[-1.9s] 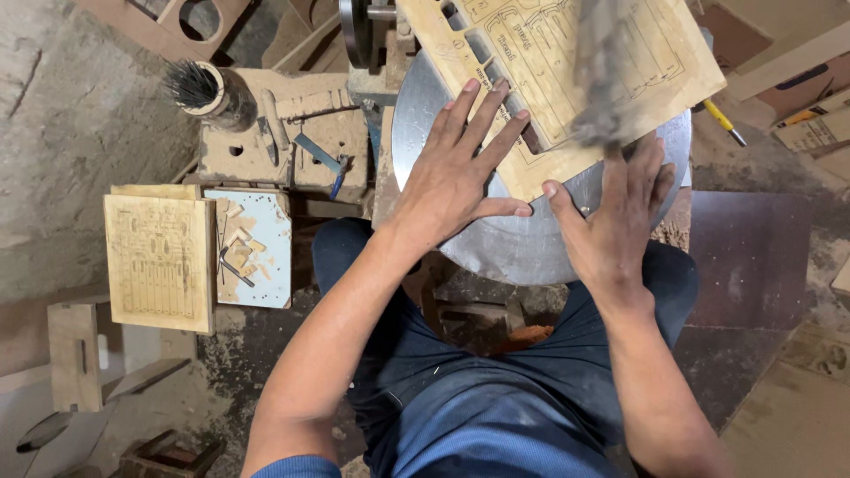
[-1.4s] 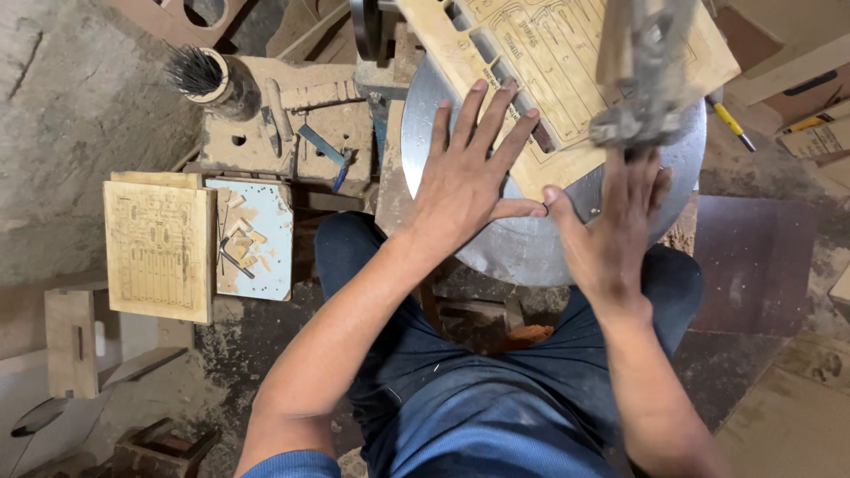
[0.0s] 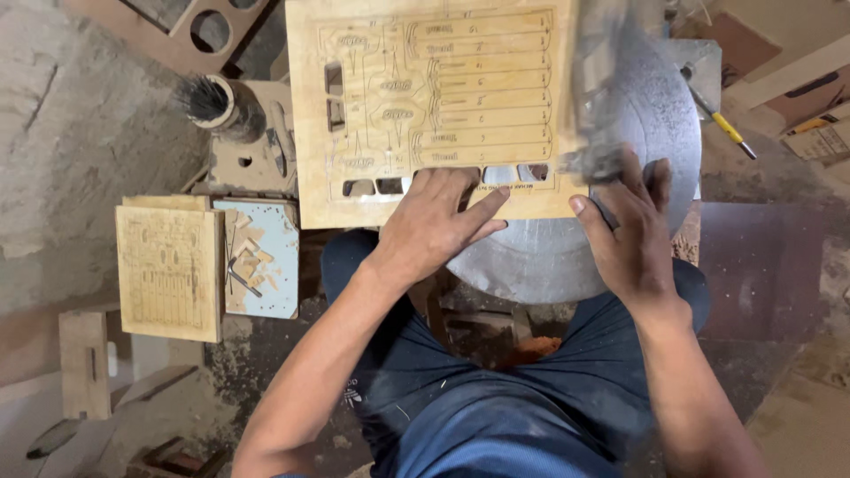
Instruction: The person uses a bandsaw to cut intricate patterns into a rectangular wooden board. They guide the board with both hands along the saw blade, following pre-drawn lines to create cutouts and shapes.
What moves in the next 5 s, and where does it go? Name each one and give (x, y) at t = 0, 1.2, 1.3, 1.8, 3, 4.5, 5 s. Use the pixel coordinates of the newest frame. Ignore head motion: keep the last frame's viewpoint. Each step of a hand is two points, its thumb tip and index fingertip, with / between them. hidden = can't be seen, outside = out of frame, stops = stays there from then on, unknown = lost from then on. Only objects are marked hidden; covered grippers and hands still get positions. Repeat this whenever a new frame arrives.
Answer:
patterned wooden board with cutouts: (436, 101) (440, 92) (439, 92) (420, 123) (475, 270) (473, 265) (465, 270)
left hand: (499, 228)/(505, 188) (498, 223)/(500, 183) (498, 223)/(501, 181) (473, 183)/(465, 152) (390, 297)/(404, 278) (392, 296)/(405, 277) (389, 291)/(391, 268)
right hand: (578, 197)/(582, 166) (572, 195)/(577, 177) (572, 195)/(578, 168) (562, 194)/(574, 152) (582, 173)/(570, 165) (694, 126)/(699, 112) (613, 168)/(589, 148)

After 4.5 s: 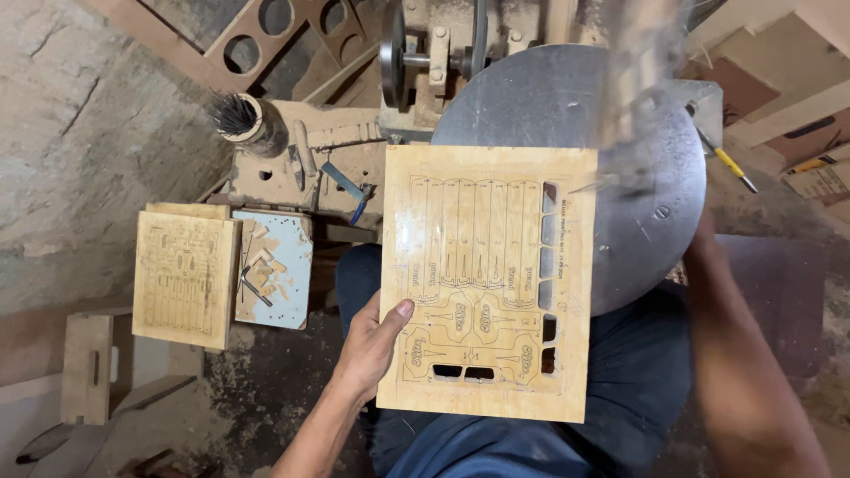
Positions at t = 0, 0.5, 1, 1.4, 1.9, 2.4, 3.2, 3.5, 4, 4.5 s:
patterned wooden board with cutouts: (487, 279) (479, 283) (466, 132) (562, 82) (461, 149) (606, 88) (505, 143) (506, 152) (501, 144) (551, 158)
saw arm with metal blade clamp: (630, 153) (630, 153) (630, 153) (630, 153) (630, 153) (630, 153) (644, 153) (664, 187) (641, 146) outside
left hand: (409, 303)/(420, 286) (406, 298)/(407, 277) (513, 195)/(485, 156) (547, 131)/(534, 113) (511, 231)/(495, 208) (581, 119)/(580, 55) (560, 260)/(519, 196) (593, 224)/(592, 205) (587, 221)/(588, 210) (529, 50)/(488, 41)
right hand: (701, 162)/(706, 150) (626, 194)/(605, 174) (608, 250)/(597, 224) (573, 274)/(569, 247) (592, 261)/(598, 248) (527, 266)/(534, 260) (645, 70)/(677, 42) (600, 236)/(611, 246) (680, 100)/(709, 56) outside

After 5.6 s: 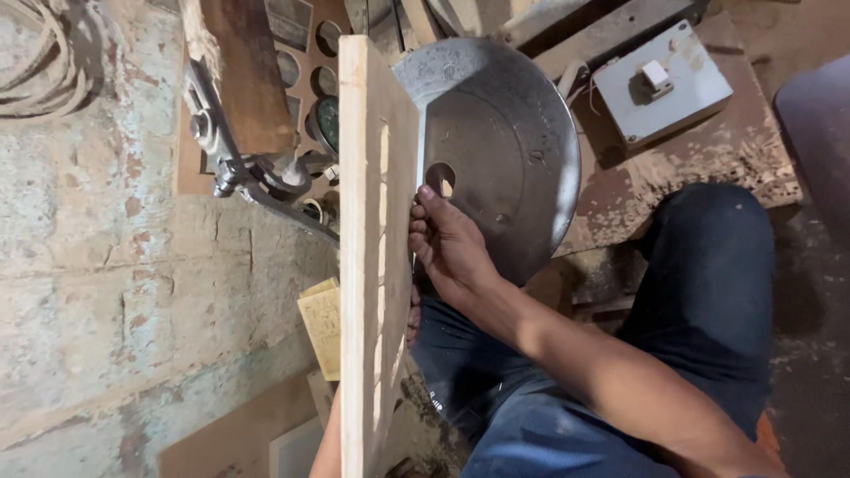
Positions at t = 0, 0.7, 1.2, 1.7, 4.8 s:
patterned wooden board with cutouts: (377, 252) (507, 250) (453, 261) (444, 252) (482, 236)
saw arm with metal blade clamp: (226, 159) (226, 159) (226, 159) (277, 233) (313, 206)
left hand: (379, 297)/(411, 294) (385, 277)/(412, 284) (369, 243)/(355, 204) (417, 213)/(389, 170) (391, 176)/(370, 145)
right hand: (428, 191)/(419, 208) (632, 181)/(556, 204) (387, 159)/(378, 110) (275, 169)/(270, 146) (424, 58)/(432, 29)

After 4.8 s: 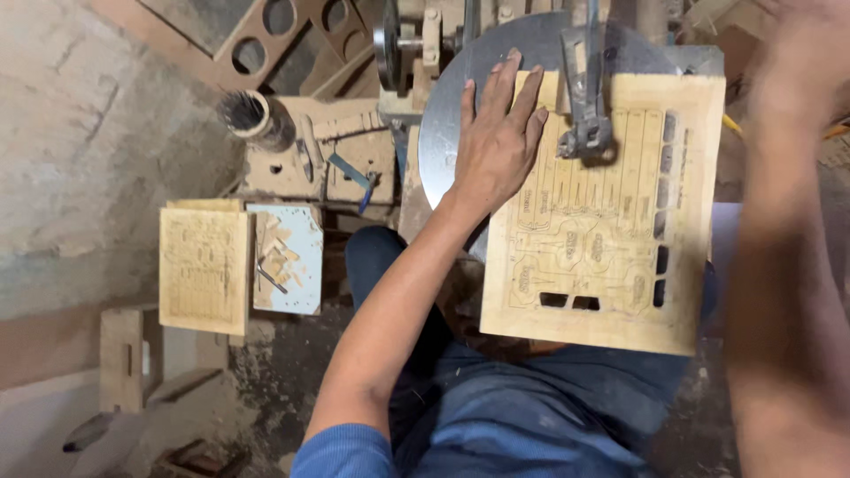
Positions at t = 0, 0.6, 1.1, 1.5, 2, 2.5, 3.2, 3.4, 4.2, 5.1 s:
patterned wooden board with cutouts: (604, 210) (603, 196) (606, 195) (603, 191) (597, 187) (599, 183) (595, 179) (594, 178) stops
left hand: (542, 113)/(535, 70) (537, 115)/(536, 74) (537, 113)/(538, 73) (535, 112)/(535, 73) (534, 110)/(533, 70) (533, 108)/(529, 69) (530, 101)/(529, 61) (529, 99)/(529, 60) (529, 95)/(526, 54) (531, 86)/(527, 46)
right hand: (676, 22)/(686, 2) (699, 246)/(723, 214) (672, 272)/(718, 240) (671, 268)/(715, 235) (666, 263)/(712, 231) (667, 256)/(713, 224) (669, 265)/(709, 225) (667, 261)/(707, 222) (669, 254)/(707, 221) (672, 245)/(707, 211)

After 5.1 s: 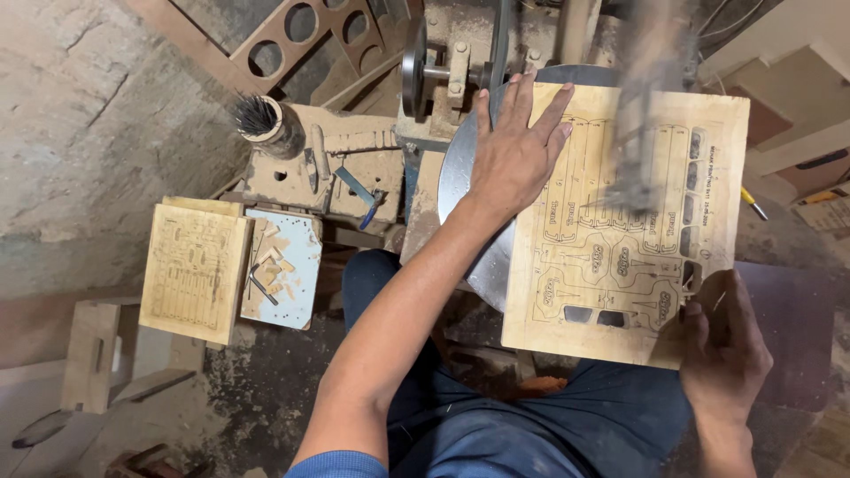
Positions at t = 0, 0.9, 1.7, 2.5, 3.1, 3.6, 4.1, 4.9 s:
patterned wooden board with cutouts: (627, 223) (629, 215) (628, 208) (629, 199) (622, 173) (604, 165) (591, 156) (588, 152)
left hand: (569, 128)/(568, 85) (572, 121)/(570, 78) (572, 113)/(572, 71) (586, 127)/(584, 79) (559, 120)/(539, 73) (536, 134)/(498, 91) (532, 184)/(534, 129) (536, 259)/(543, 176)
right hand: (696, 306)/(737, 277) (700, 303)/(742, 270) (697, 295)/(737, 265) (706, 277)/(739, 251) (552, 329)/(586, 291) (588, 325)/(631, 292) (638, 312)/(667, 278) (661, 280)/(694, 247)

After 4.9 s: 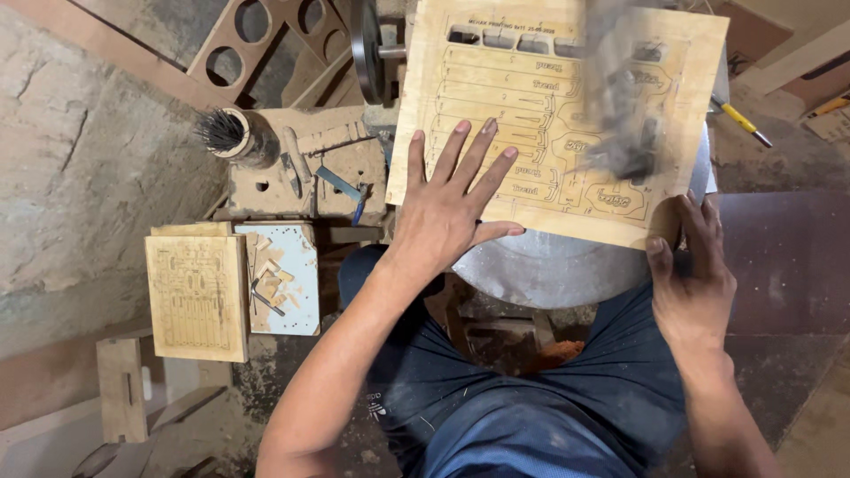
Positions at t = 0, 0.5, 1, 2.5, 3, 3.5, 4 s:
patterned wooden board with cutouts: (558, 114) (549, 115) (541, 109) (489, 185) (488, 190) (483, 185) (480, 182)
left hand: (519, 238)/(512, 149) (526, 238)/(507, 151) (529, 233)/(499, 150) (407, 233)/(416, 219) (412, 252)/(425, 235) (408, 243)/(421, 229) (403, 237)/(413, 218)
right hand: (654, 240)/(685, 200) (663, 228)/(691, 189) (596, 221)/(664, 175) (579, 210)/(599, 179) (586, 189)/(598, 189) (579, 198)/(592, 175) (575, 198)/(583, 209)

